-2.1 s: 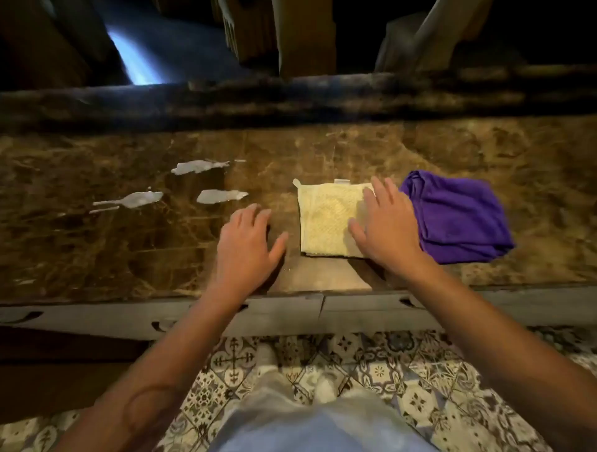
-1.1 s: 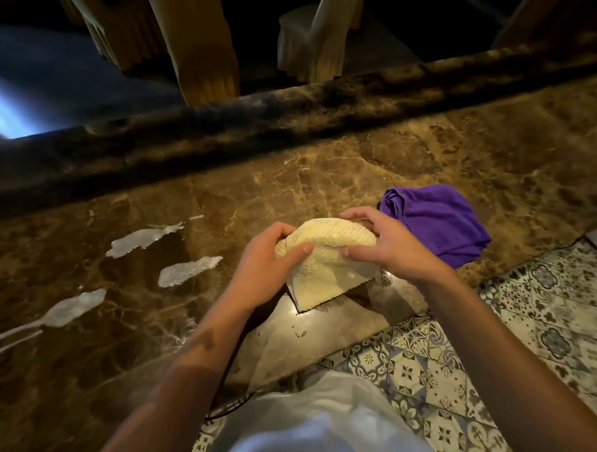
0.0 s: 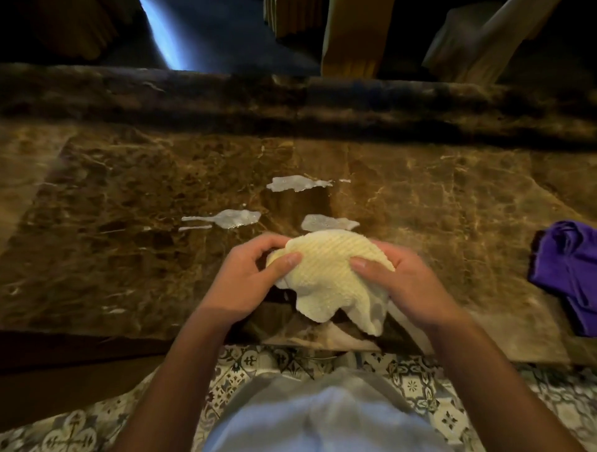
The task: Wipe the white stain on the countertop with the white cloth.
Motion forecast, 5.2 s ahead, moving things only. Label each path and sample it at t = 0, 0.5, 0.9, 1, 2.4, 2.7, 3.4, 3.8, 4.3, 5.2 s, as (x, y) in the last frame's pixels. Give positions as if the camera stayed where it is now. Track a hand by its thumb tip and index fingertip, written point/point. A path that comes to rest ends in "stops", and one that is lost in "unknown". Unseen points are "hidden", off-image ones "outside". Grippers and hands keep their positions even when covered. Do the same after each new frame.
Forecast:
pale yellow-white cloth: (331, 275) (348, 253) (354, 239) (355, 216) (348, 170) (322, 182) (341, 147) (309, 163) (314, 241) (311, 185)
left hand: (296, 255)/(300, 244) (161, 192)/(150, 176) (162, 187)/(147, 168) (161, 186)/(145, 167) (159, 187)/(142, 168) (160, 188)/(144, 168) (155, 193)/(134, 178) (155, 191)/(134, 176) (155, 196)/(134, 177) (155, 203)/(137, 183)
right hand: (356, 259)/(341, 253) (329, 270)/(336, 256) (325, 232)/(335, 206) (325, 211)/(336, 186) (327, 163)/(335, 147) (311, 185)/(297, 171) (338, 139)/(338, 114) (303, 164)/(284, 156) (301, 247)/(286, 229) (282, 181)/(296, 159)

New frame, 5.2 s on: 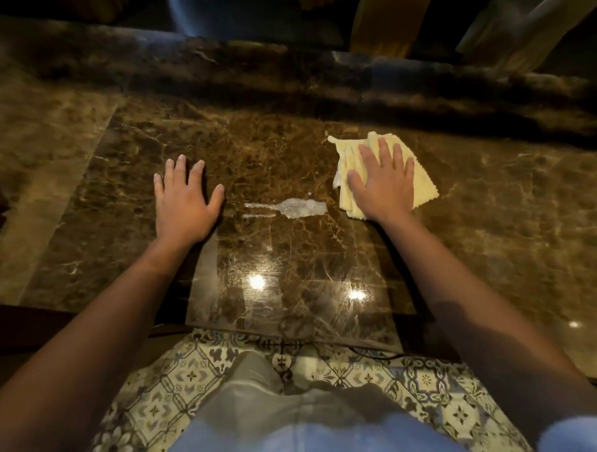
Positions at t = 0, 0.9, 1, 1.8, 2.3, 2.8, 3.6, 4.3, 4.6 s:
pale yellow-white cloth: (381, 177) (381, 218) (386, 190) (358, 244) (347, 200) (394, 246) (343, 210) (355, 158) (325, 169)
left hand: (218, 186)/(197, 162) (192, 205)/(171, 181) (191, 204)/(170, 180) (192, 205)/(171, 181) (191, 205)/(171, 181) stops
right hand: (352, 171)/(365, 148) (352, 216)/(363, 187) (359, 188)/(369, 165) (333, 244)/(330, 217) (320, 202)/(327, 176) (369, 248)/(376, 218) (320, 210)/(322, 188) (326, 158)/(345, 139) (302, 174)/(308, 150)

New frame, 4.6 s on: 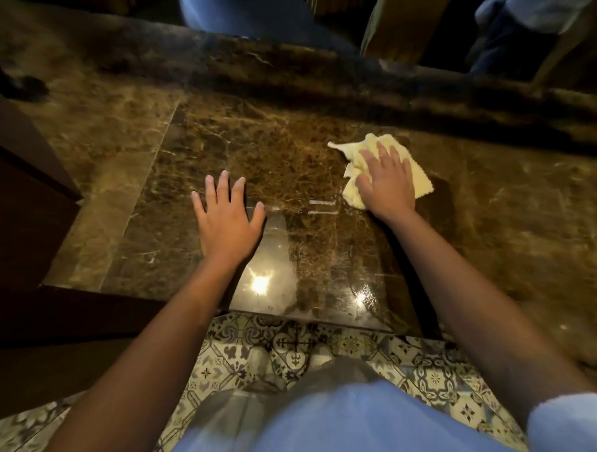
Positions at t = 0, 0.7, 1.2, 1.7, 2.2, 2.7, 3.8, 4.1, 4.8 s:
pale yellow-white cloth: (383, 171) (393, 149) (342, 216) (367, 249) (317, 157) (356, 276) (397, 252) (391, 238) (359, 186)
left hand: (259, 203)/(240, 178) (235, 206)/(210, 179) (233, 208)/(211, 181) (230, 210)/(210, 185) (230, 211)/(213, 187) (229, 211)/(210, 185) (207, 228)/(193, 199) stops
right hand: (362, 174)/(365, 152) (369, 148)/(376, 130) (335, 226)/(318, 215) (342, 253)/(341, 226) (309, 166)/(296, 164) (353, 281)/(336, 271) (381, 260)/(393, 233) (369, 241)/(391, 217) (371, 200)/(358, 179)

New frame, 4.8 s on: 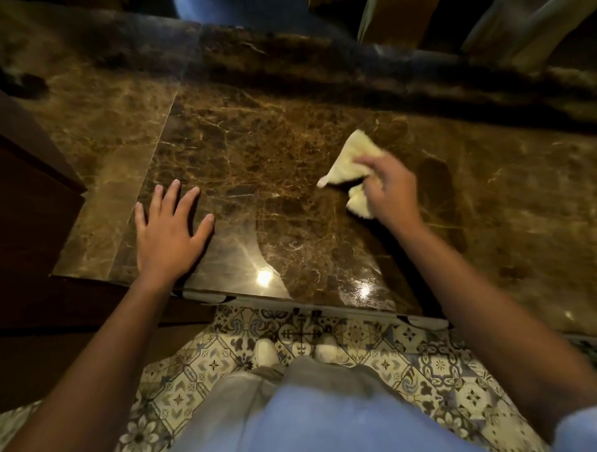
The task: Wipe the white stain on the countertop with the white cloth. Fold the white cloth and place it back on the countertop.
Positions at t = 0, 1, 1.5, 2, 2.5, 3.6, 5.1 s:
pale yellow-white cloth: (357, 171) (380, 278) (317, 264) (301, 310) (448, 347) outside outside
left hand: (207, 216)/(192, 189) (208, 215)/(193, 189) (207, 215)/(191, 190) (221, 225)/(224, 227) (450, 316)/(457, 323) outside (586, 217)/(557, 210)
right hand: (370, 183)/(356, 163) (391, 276)/(371, 268) (323, 278)/(305, 264) (314, 308)/(292, 297) (442, 379)/(432, 380) outside outside

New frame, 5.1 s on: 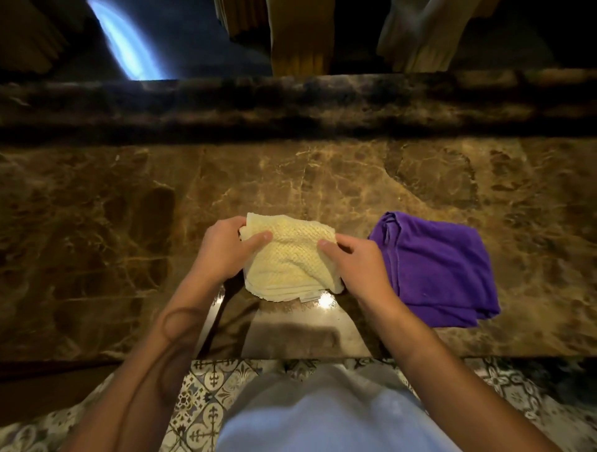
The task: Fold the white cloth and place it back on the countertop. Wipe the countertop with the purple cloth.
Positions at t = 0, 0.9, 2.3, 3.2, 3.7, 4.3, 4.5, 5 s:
purple cloth: (437, 268) (437, 268) (385, 265) (32, 384) (3, 307) (48, 255) (64, 245) (144, 236)
left hand: (270, 231)/(261, 225) (264, 236)/(244, 213) (394, 263)/(386, 239) outside outside outside outside outside
right hand: (319, 238)/(332, 261) (369, 231)/(371, 229) (421, 256)/(417, 242) outside outside outside outside/(8, 242) (76, 250)/(112, 223)

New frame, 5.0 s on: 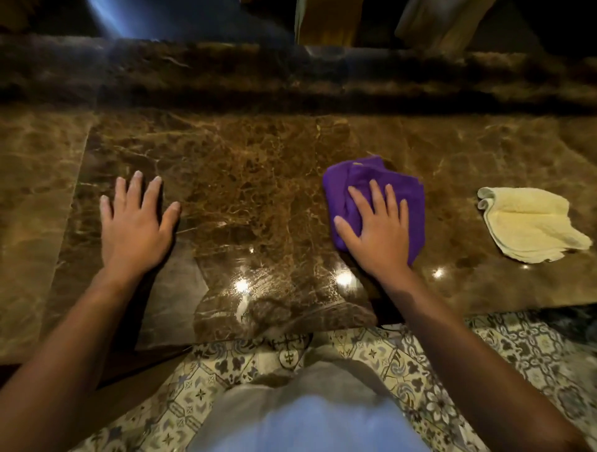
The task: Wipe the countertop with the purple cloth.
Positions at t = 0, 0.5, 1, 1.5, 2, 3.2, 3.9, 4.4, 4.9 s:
purple cloth: (375, 207) (306, 144) (366, 247) (290, 136) (309, 261) (282, 273) (199, 197) (255, 262) (211, 255)
left hand: (173, 205)/(153, 181) (170, 203)/(152, 179) (139, 255)/(122, 227) (122, 256)/(89, 230) (123, 258)/(93, 232) (121, 260)/(91, 233) (110, 258)/(86, 236) (106, 282)/(80, 258) (107, 283)/(83, 258)
right hand: (340, 221)/(353, 194) (274, 161)/(280, 135) (340, 272)/(343, 235) (253, 148)/(268, 122) (276, 288)/(283, 247) (258, 311)/(257, 268) (169, 229)/(171, 192) (230, 296)/(230, 256) (177, 304)/(183, 251)

